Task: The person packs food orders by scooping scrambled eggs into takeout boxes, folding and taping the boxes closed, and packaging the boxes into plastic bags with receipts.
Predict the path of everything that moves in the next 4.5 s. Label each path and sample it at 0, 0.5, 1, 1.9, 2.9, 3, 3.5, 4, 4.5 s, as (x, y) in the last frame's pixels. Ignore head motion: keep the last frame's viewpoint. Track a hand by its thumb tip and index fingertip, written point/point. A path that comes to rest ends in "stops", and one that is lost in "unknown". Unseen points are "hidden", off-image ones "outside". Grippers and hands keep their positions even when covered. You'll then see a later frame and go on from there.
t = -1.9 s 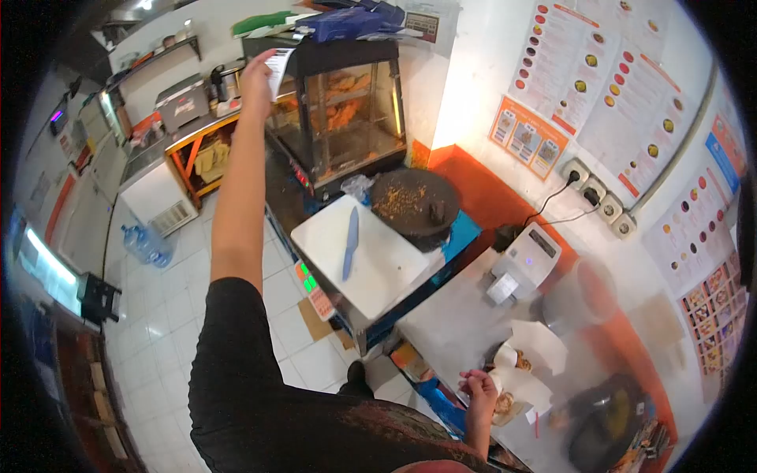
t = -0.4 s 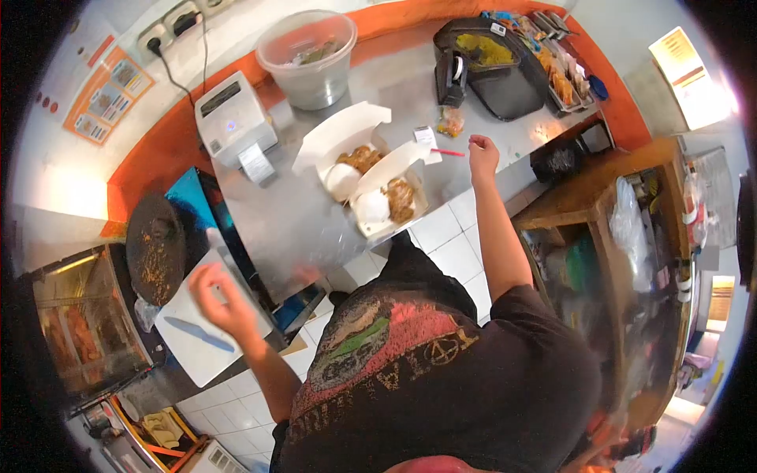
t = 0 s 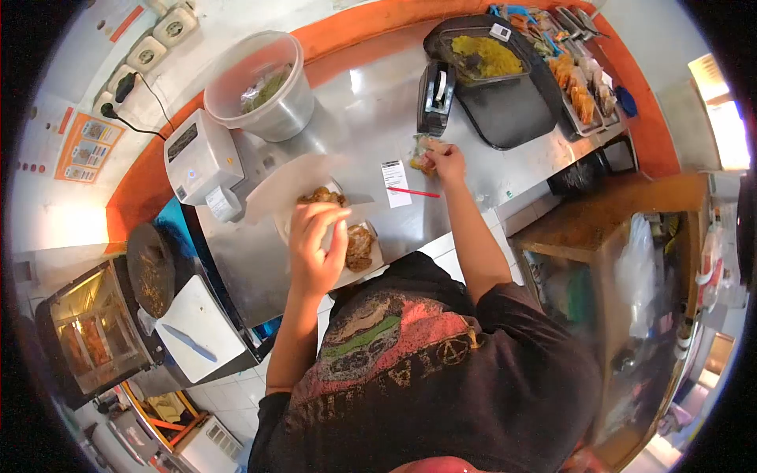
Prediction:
red takeout box: (355, 251) (355, 251) (355, 251) (355, 251) (355, 251) (355, 251) (355, 251) (358, 245) (419, 216)
clear packet of orange sauce: (425, 160) (451, 162) (462, 157) (433, 195) (367, 231) (363, 237) (370, 234) (370, 234) hidden
clear packet of greens: hidden (419, 167) (383, 167) (303, 172) (372, 252) (372, 252) (372, 252) (372, 252) hidden
clear packet of greens: hidden (424, 150) (395, 165) (325, 202) stops
left hand: (341, 221)/(344, 216) (421, 147)/(419, 143) (429, 151)/(429, 145) (287, 187)/(281, 178) (277, 269)/(273, 257) (273, 270)/(269, 257) (299, 281)/(288, 268) (332, 277)/(327, 257) (396, 256)/(381, 244)
right hand: (426, 152)/(438, 152) (460, 158)/(461, 158) (489, 175)/(490, 174) (434, 210)/(435, 206) (353, 247)/(351, 236) (345, 253)/(342, 242) (378, 183)/(388, 163) (466, 212)/(469, 202) (517, 129)/(521, 130)

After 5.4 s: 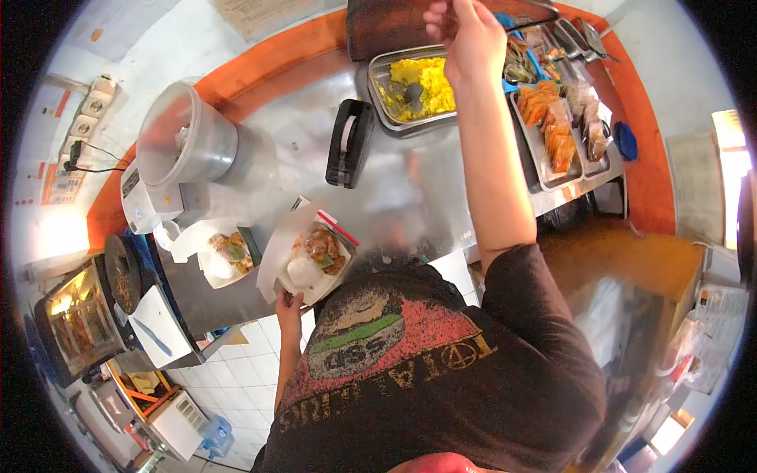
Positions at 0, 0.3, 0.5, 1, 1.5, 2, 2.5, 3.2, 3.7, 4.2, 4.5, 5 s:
black mesh food cover: (408, 21) (415, 16) outside stops
metal serving spoon: (413, 93) (413, 93) (413, 93) (410, 81) (419, 75) (409, 101) (400, 128) (316, 238) (426, 107) (427, 93) (426, 95) (416, 104)
scoop of scrambled egg: hidden hidden hidden hidden hidden (399, 110) (391, 126) (344, 193) (318, 234) stops
left hand: (299, 291)/(295, 286) (300, 295)/(297, 289) (300, 303)/(302, 307) (366, 238)/(359, 242) (408, 123)/(386, 107) (405, 129)/(381, 112) (353, 232)/(357, 220) (263, 274)/(248, 261) (342, 220)/(340, 207) (409, 132)/(381, 117) stops
right hand: outside outside (409, 12)/(408, 20) (423, 102)/(419, 98) (421, 90)/(424, 87) (413, 107)/(417, 111) (413, 126)/(416, 130) (337, 242)/(335, 234) (431, 121)/(433, 125) (430, 107)/(435, 104) (432, 102)/(439, 103) (421, 105)/(427, 110)

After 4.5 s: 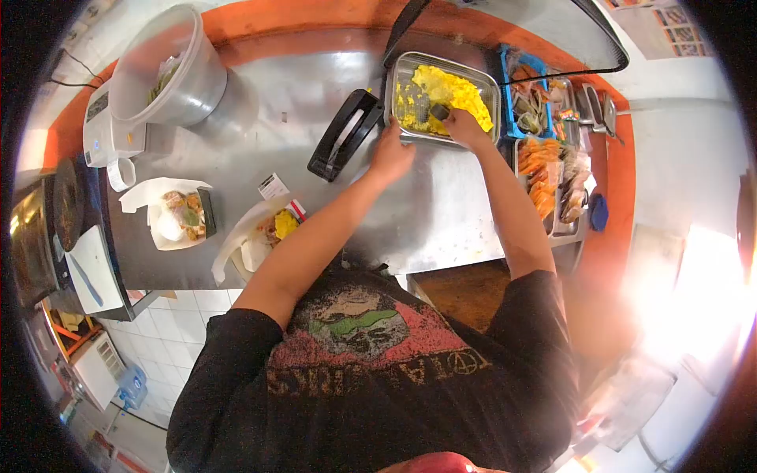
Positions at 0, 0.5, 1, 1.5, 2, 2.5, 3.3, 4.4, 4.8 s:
red takeout box: (263, 240) (263, 240) (263, 240) (257, 263) (250, 272) (268, 261) (268, 246) (266, 257) (267, 252)
metal serving spoon: (439, 112) (427, 119) (429, 114) (189, 202) (177, 184) (443, 96) (413, 109) stops
scoop of scrambled egg: hidden (413, 120) (413, 112) (182, 220) (181, 208) stops
left hand: (413, 145)/(390, 118) (410, 146)/(388, 118) (292, 245)/(295, 222) (251, 292)/(248, 281) (235, 299)/(228, 290) (227, 292)/(222, 285) (248, 273)/(237, 271) (253, 295)/(233, 271) (261, 295)/(236, 268)
right hand: (443, 123)/(448, 125) (433, 123)/(437, 131) (442, 123)/(444, 129) (185, 215)/(194, 215) (176, 206)/(178, 198) (455, 115)/(463, 116) (298, 238)/(298, 230) (306, 265)/(286, 232) (300, 265)/(285, 228)

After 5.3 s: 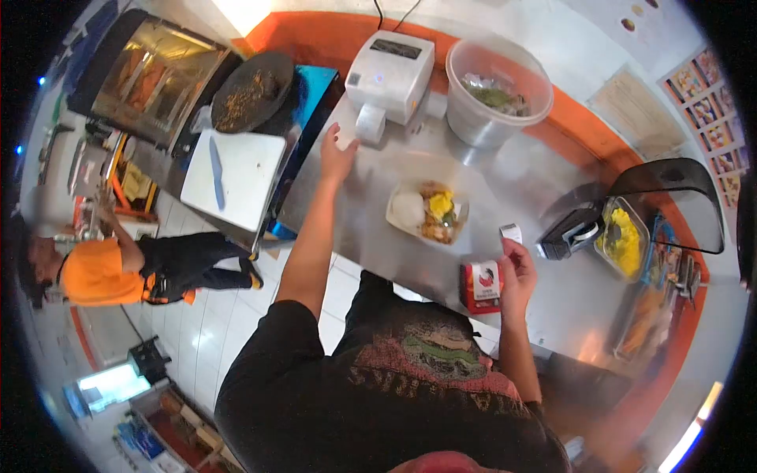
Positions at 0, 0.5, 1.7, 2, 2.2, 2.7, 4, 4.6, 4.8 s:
red takeout box: (484, 286) (484, 286) (484, 286) (484, 286) (484, 286) (484, 286) (500, 282) stops
white label backing strip: (370, 124) (366, 122) (331, 165) (329, 165) (332, 170) (346, 192) (374, 180) stops
white sticker label: hidden hidden hidden hidden hidden (409, 192) (525, 331) (518, 311) (513, 309)
left hand: (352, 140)/(338, 127) (364, 125)/(360, 123) (328, 153)/(333, 142) (327, 157)/(329, 133) (328, 164)/(330, 135) (338, 188)/(339, 175) (489, 311)/(522, 294) (500, 308)/(526, 293) (499, 309)/(527, 294)
right hand: (505, 257)/(507, 242) (419, 230)/(419, 223) (331, 152)/(335, 141) (335, 156)/(338, 147) (340, 158)/(343, 154) (422, 200)/(417, 198) (534, 334)/(533, 332) (527, 309)/(528, 306) (519, 311)/(522, 309)

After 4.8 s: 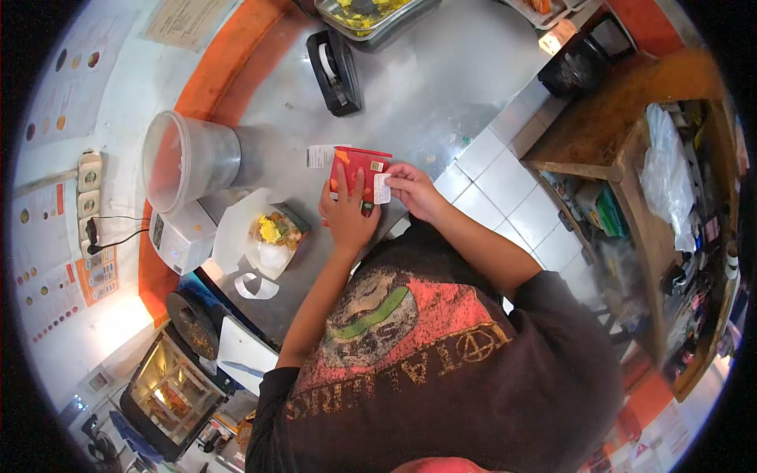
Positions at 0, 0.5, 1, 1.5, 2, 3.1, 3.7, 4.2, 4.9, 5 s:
left hand: (377, 206)/(362, 171) (377, 205)/(364, 170) (376, 209)/(362, 170) (378, 209)/(361, 170) (369, 206)/(360, 173) (366, 206)/(350, 172) (279, 237)/(257, 228) (266, 283)/(256, 283) (263, 281)/(262, 282) (267, 280)/(265, 280)
right hand: (389, 179)/(388, 175) (386, 189)/(388, 185) (380, 189)/(386, 179) (377, 198)/(378, 193) (371, 209)/(379, 203) (369, 189)/(374, 197) (302, 211)/(303, 205) (289, 220)/(285, 215) (288, 230)/(292, 224) (287, 231)/(290, 224)

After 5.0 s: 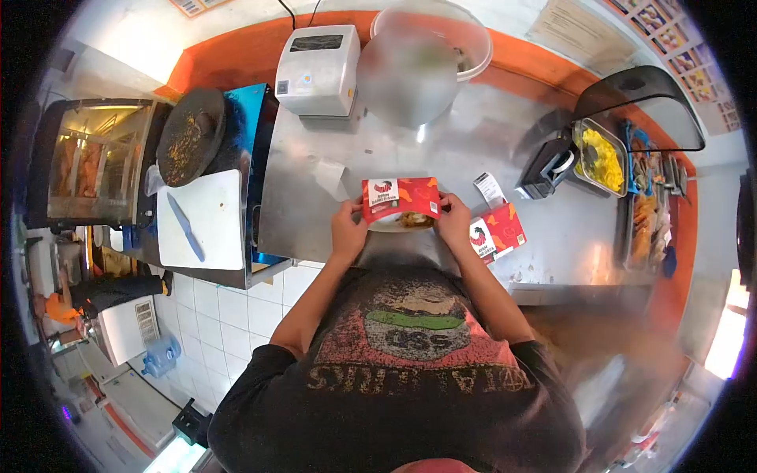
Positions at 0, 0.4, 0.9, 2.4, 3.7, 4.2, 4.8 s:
red takeout box: (401, 202) (398, 212) (399, 212) (391, 209) (386, 205) stops
white label backing strip: (331, 180) (331, 180) (331, 180) (331, 180) (333, 195) (326, 197) (347, 180)
left hand: (367, 211)/(361, 208) (366, 237)/(369, 205) (373, 245)/(367, 206) (356, 191)/(329, 165) (340, 210)/(342, 201) (345, 219)/(349, 203) (335, 171)/(335, 164)
right hand: (430, 204)/(439, 203) (426, 244)/(429, 204) (426, 242)/(429, 202) (411, 202)/(411, 189) (349, 212)/(350, 196) (358, 208)/(358, 197) (433, 178)/(429, 178)

